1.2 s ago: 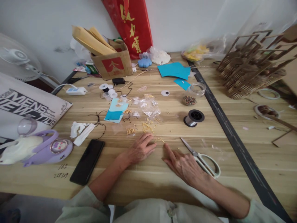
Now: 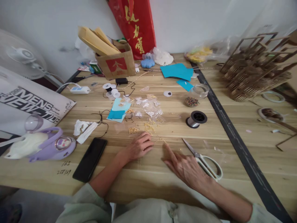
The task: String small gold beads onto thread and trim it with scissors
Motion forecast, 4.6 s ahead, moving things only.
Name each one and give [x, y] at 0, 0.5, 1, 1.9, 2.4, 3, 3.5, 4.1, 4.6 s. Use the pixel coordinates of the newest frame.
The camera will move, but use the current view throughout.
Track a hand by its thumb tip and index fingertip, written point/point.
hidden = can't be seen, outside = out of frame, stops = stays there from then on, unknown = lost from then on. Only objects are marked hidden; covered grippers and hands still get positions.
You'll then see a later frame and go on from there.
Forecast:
left hand: [153, 147]/[154, 147] [154, 147]/[154, 149] [153, 147]/[153, 148] [154, 148]/[156, 147] [159, 153]/[162, 140] [158, 152]/[162, 140] [158, 152]/[162, 140] [158, 152]/[162, 140] [156, 149]/[160, 139]

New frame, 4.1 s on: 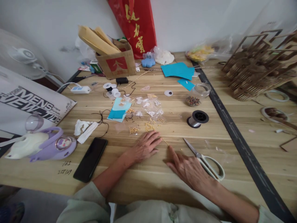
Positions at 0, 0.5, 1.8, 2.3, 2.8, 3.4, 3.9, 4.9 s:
thread strung with small gold beads: [166, 142] [165, 141] [163, 141] [151, 145] [153, 148] [157, 146] [156, 146] [153, 142]
left hand: [159, 152]/[163, 140] [157, 149]/[161, 139] [147, 150]/[145, 151] [148, 151]/[148, 152] [150, 152]/[151, 153] [158, 152]/[155, 147] [153, 148]/[152, 151] [146, 148]/[144, 151]
right hand: [168, 162]/[170, 148] [167, 164]/[168, 149] [158, 179]/[154, 173] [156, 158]/[151, 149] [151, 156]/[153, 155] [160, 146]/[158, 148] [160, 147]/[160, 149] [161, 150]/[156, 145]

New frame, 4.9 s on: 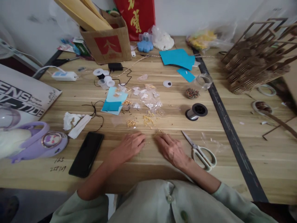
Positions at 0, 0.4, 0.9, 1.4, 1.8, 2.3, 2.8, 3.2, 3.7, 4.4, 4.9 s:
thread strung with small gold beads: [152, 135] [154, 137] [153, 136] [153, 135] [153, 133] [155, 132] [155, 132] [157, 130] [155, 130] [156, 130] [164, 134]
left hand: [145, 142]/[144, 144] [146, 143]/[154, 139] [146, 142]/[153, 138] [145, 141]/[152, 137] [146, 142]/[152, 137] [145, 142]/[152, 137] [145, 142]/[152, 137] [143, 142]/[151, 137] [143, 143]/[151, 138] [142, 144]/[148, 139] [147, 146]/[146, 147]
right hand: [160, 143]/[155, 139] [165, 143]/[155, 135] [163, 142]/[155, 134] [163, 142]/[155, 134] [165, 142]/[157, 132] [161, 141]/[159, 131] [161, 141]/[159, 130] [164, 140]/[162, 129] [162, 142]/[159, 132] [164, 143]/[162, 130] [161, 155]/[161, 158]

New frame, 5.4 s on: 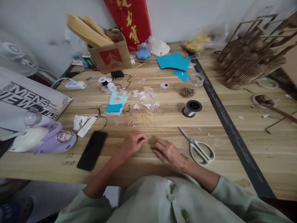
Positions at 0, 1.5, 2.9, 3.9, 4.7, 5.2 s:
thread strung with small gold beads: [161, 130] [159, 139] [160, 138] [162, 131] [160, 128] [158, 128]
left hand: [145, 140]/[146, 142] [157, 143]/[155, 140] [156, 141]/[155, 140] [154, 141]/[156, 144] [147, 131]/[148, 132] [148, 133]/[149, 135]
right hand: [155, 150]/[152, 150] [163, 140]/[162, 142] [163, 138]/[165, 141] [179, 135]/[179, 137] [178, 136]/[178, 139] [175, 133]/[173, 135]

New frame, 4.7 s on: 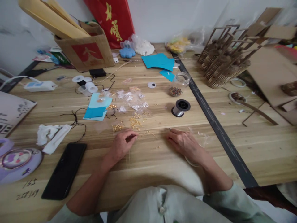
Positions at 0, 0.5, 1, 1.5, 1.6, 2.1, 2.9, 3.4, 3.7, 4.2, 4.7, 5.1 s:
left hand: [136, 136]/[138, 137] [138, 139]/[138, 141] [136, 139]/[137, 141] [144, 142]/[147, 133] [148, 146]/[149, 132] stops
right hand: [170, 138]/[170, 141] [167, 136]/[165, 138] [156, 148]/[152, 140] [156, 150]/[154, 139] [155, 151]/[155, 139] [156, 151]/[157, 137] [155, 151]/[158, 135] [156, 151]/[158, 136] [156, 151]/[158, 136] [156, 151]/[158, 136] [156, 151]/[157, 136] [156, 153]/[155, 144]

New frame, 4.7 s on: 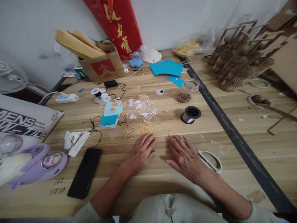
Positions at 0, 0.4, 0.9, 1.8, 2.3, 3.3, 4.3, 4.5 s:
thread strung with small gold beads: [156, 142] [156, 142] [156, 142] [152, 150] [151, 155] stops
left hand: [155, 152]/[158, 141] [147, 143]/[149, 139] [147, 146]/[148, 147] [152, 157]/[157, 150] [153, 158]/[152, 160] [151, 157]/[151, 158] [147, 158]/[148, 161] [146, 158]/[147, 161]
right hand: [166, 160]/[167, 144] [165, 162]/[165, 153] [168, 157]/[167, 162] [161, 162]/[161, 166] [157, 160]/[151, 159] [157, 156]/[158, 158] [158, 158]/[158, 162] [158, 159]/[157, 162]

